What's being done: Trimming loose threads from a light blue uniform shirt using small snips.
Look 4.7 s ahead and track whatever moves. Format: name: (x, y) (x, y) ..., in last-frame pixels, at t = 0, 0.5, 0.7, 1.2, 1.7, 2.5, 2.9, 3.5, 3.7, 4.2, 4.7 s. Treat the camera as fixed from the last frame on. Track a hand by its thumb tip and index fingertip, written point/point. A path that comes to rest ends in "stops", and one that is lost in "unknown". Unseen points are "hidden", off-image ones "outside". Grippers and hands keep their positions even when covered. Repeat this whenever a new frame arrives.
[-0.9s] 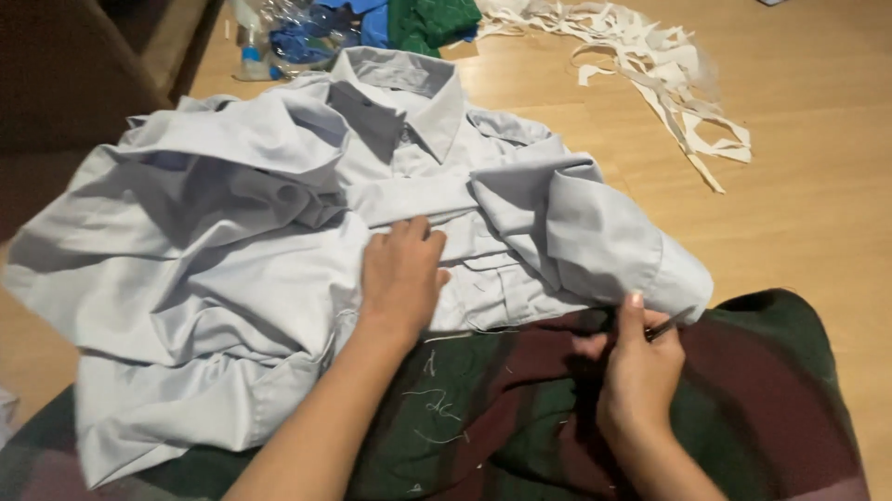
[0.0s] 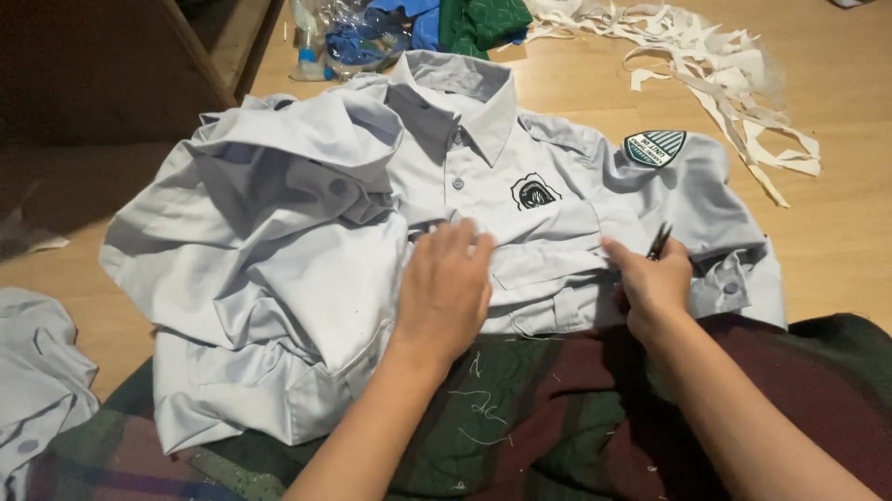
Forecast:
small black thread snips: (658, 248) (669, 277) (666, 273) (686, 278) (678, 287) (659, 292) (652, 275) (633, 295) (622, 296) (614, 292) (611, 295)
left hand: (481, 277)/(482, 244) (459, 282)/(469, 283) (526, 290)/(518, 251) (574, 250)/(580, 239) (558, 245)/(554, 236) (524, 237)/(521, 231) (589, 259)/(583, 253) (572, 273)/(567, 273) (573, 257)/(568, 263) (564, 267)/(568, 268) (564, 258)/(549, 261)
right hand: (616, 240)/(652, 241) (617, 273)/(638, 259) (624, 268)/(634, 261) (651, 258)/(646, 220) (616, 289)/(607, 263) (610, 325)/(594, 293) (594, 265)/(620, 291) (602, 278)/(604, 269) (595, 298)/(592, 271) (585, 291)/(600, 269) (577, 287)/(589, 275)

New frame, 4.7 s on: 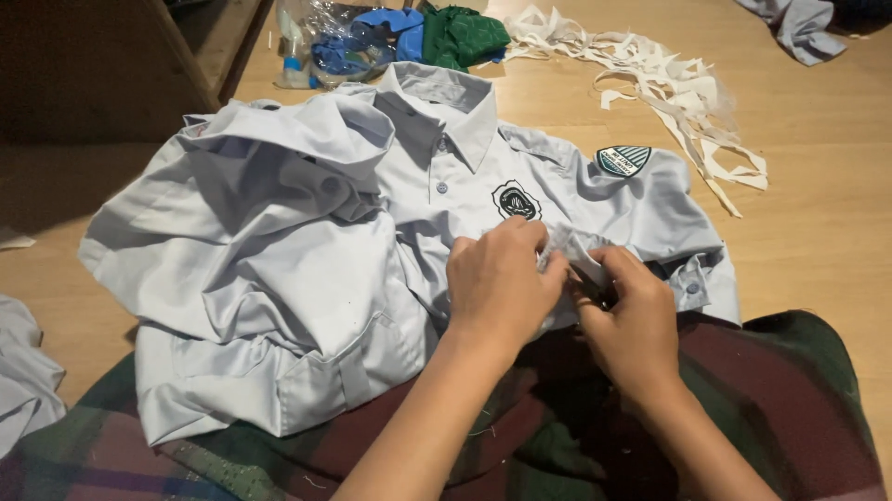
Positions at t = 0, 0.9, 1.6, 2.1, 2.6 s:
small black thread snips: (596, 289) (585, 297) (594, 295) (603, 295) (621, 284)
left hand: (554, 254)/(541, 257) (541, 274)/(544, 269) (551, 285)/(553, 275) (569, 279)/(573, 276) (564, 276)/(559, 277)
right hand: (565, 282)/(577, 271) (581, 308)/(578, 273) (579, 300)/(578, 233) (582, 290)/(583, 274) (582, 268)/(580, 261)

